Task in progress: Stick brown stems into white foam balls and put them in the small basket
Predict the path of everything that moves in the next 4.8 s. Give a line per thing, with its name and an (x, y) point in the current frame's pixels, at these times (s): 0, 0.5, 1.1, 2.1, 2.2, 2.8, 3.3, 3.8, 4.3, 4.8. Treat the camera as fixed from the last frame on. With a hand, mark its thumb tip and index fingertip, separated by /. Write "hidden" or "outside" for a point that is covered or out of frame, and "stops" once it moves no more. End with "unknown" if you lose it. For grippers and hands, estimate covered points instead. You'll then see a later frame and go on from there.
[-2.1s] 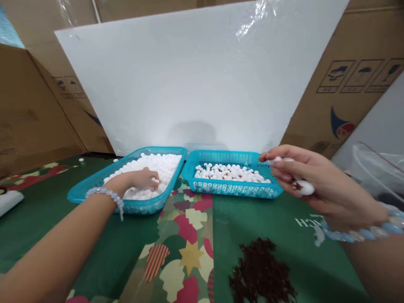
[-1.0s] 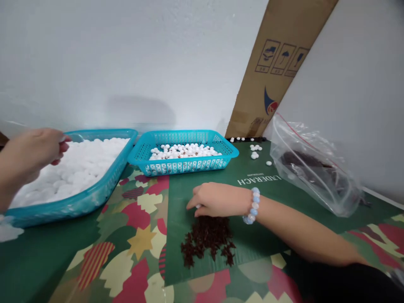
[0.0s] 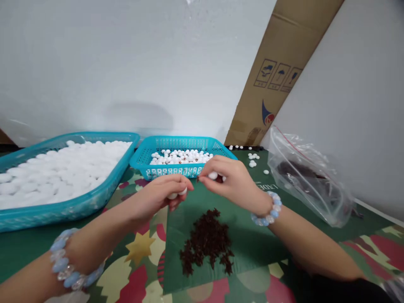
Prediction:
handful of white foam balls: (215, 176) (227, 189) (226, 165) (212, 173) (212, 176) hidden hidden hidden hidden (190, 185)
white foam ball: (183, 191) (184, 178) (155, 161) (156, 163) (155, 164) (160, 174) hidden (158, 184) (153, 182) (155, 164)
white foam ball: (172, 195) (161, 184) hidden (124, 183) (124, 183) (127, 192) hidden hidden (117, 200) (118, 171)
small brown stem: (197, 179) (202, 168) (188, 154) (176, 153) (174, 156) (174, 170) hidden (171, 179) (167, 177) (166, 166)
left hand: (188, 186)/(191, 192) (190, 180)/(181, 171) (158, 162)/(156, 147) (160, 165)/(159, 152) (163, 164)/(159, 153) (170, 179)/(158, 164) unknown
right hand: (202, 180)/(201, 186) (203, 176)/(200, 187) (201, 151)/(191, 166) (185, 151)/(176, 162) (183, 153)/(175, 164) (179, 173)/(176, 175) unknown

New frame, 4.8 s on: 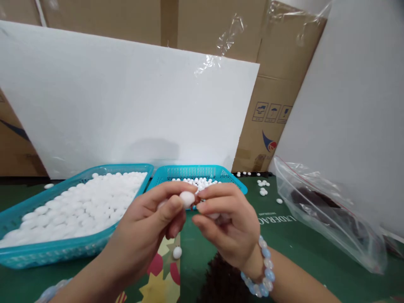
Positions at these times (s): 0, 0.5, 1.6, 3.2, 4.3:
handful of white foam balls: (216, 216) (203, 202) (220, 192) (211, 193) (214, 192)
white foam ball: (163, 205) (164, 201) hidden hidden (203, 217)
left hand: (188, 195)/(192, 194) (189, 194)/(183, 196) (185, 246)/(193, 255) (209, 219)/(212, 233) (201, 201)/(209, 216)
right hand: (195, 214)/(197, 214) (189, 206)/(181, 190) (205, 175)/(210, 175) (212, 181)/(206, 183) (206, 181)/(201, 189)

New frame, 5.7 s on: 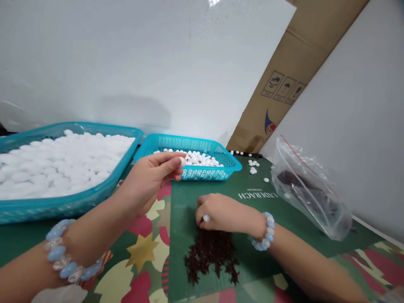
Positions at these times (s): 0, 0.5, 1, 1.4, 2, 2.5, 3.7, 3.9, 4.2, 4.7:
handful of white foam balls: (206, 218) (227, 198) (241, 183) (199, 163) (188, 163) (193, 165) (199, 162) (208, 160) (213, 165) (205, 171)
small brown stem: hidden (205, 201) (213, 177) (191, 150) (186, 148) (180, 151) (193, 143) (200, 144) (197, 150) (182, 154)
left hand: (181, 156)/(184, 156) (174, 150)/(182, 151) (181, 155)/(179, 150) (188, 160)/(176, 143) (188, 175)/(201, 176) (194, 183)/(205, 190) (194, 186)/(205, 195) unknown
right hand: (203, 224)/(201, 231) (210, 202)/(209, 207) (219, 177)/(220, 181) (192, 151)/(196, 152) (182, 153)/(186, 151) (177, 155)/(180, 154) (192, 148)/(195, 148) (200, 145)/(204, 147) (200, 152)/(206, 152) (187, 158)/(185, 155)

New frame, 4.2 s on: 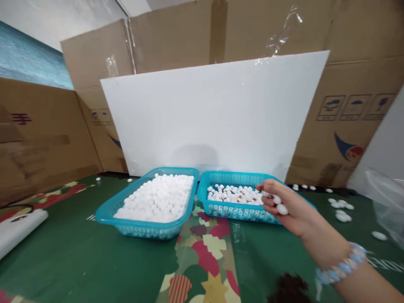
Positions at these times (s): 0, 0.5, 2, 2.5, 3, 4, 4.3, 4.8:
handful of white foam balls: (278, 202) (272, 209) (270, 249) (276, 253) (277, 258) (296, 226) (292, 218) (296, 218)
white foam ball: hidden hidden hidden hidden hidden (250, 212) (257, 211) (259, 206)
small brown stem: (258, 187) (246, 191) hidden hidden hidden hidden hidden hidden
small brown stem: hidden hidden hidden hidden hidden (273, 232) (268, 219) (269, 216)
right hand: (261, 188)/(267, 188) (251, 195)/(249, 192) (276, 262)/(271, 265) (282, 273)/(275, 271) (283, 274)/(277, 274) (275, 233)/(281, 240) (269, 219)/(275, 224) (271, 220)/(278, 223)

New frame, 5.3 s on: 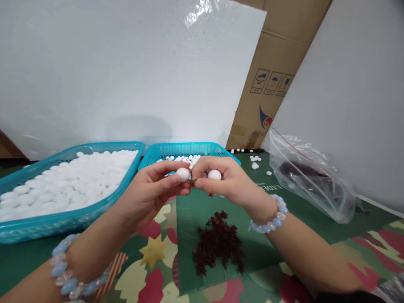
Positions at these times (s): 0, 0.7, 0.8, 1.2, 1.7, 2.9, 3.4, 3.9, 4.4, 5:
handful of white foam balls: (215, 176) (216, 175) (216, 174) (217, 174) (217, 177) (226, 192) (224, 186) (225, 193) (226, 192) (233, 203)
white foam ball: (183, 174) (186, 177) (185, 174) (184, 174) (184, 174) (182, 179) (185, 180) (190, 191) (190, 197) (194, 215)
small brown stem: (193, 180) (197, 179) (196, 178) (195, 178) (194, 178) (193, 186) (194, 186) (201, 196) (202, 203) hidden
left hand: (190, 176)/(188, 168) (190, 178)/(193, 170) (191, 176)/(192, 167) (189, 176)/(189, 167) (188, 175)/(190, 165) (190, 180)/(190, 167) (191, 181)/(191, 170) (188, 193)/(200, 180) (188, 201)/(198, 185) (189, 227)/(207, 205)
right hand: (194, 184)/(200, 188) (197, 178)/(199, 181) (197, 178)/(200, 180) (197, 174)/(198, 178) (197, 175)/(201, 182) (196, 188)/(197, 195) (193, 187)/(199, 194) (195, 208)/(205, 204) (201, 206)/(205, 208) (200, 210)/(213, 228)

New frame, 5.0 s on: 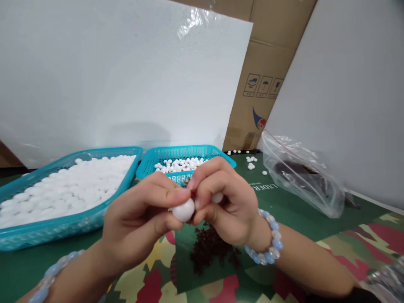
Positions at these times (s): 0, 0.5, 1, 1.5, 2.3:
handful of white foam balls: (217, 198) (209, 194) (195, 192) (197, 196) (197, 198)
white foam ball: (183, 210) (182, 209) (177, 178) (183, 181) (192, 186)
left hand: (180, 220)/(193, 200) (182, 218)/(196, 200) (179, 184)/(177, 167) (183, 181)/(186, 183) (191, 188)/(195, 190)
right hand: (188, 204)/(200, 220) (186, 205)/(199, 214) (189, 176)/(184, 172) (193, 164)/(187, 175) (194, 177)/(194, 186)

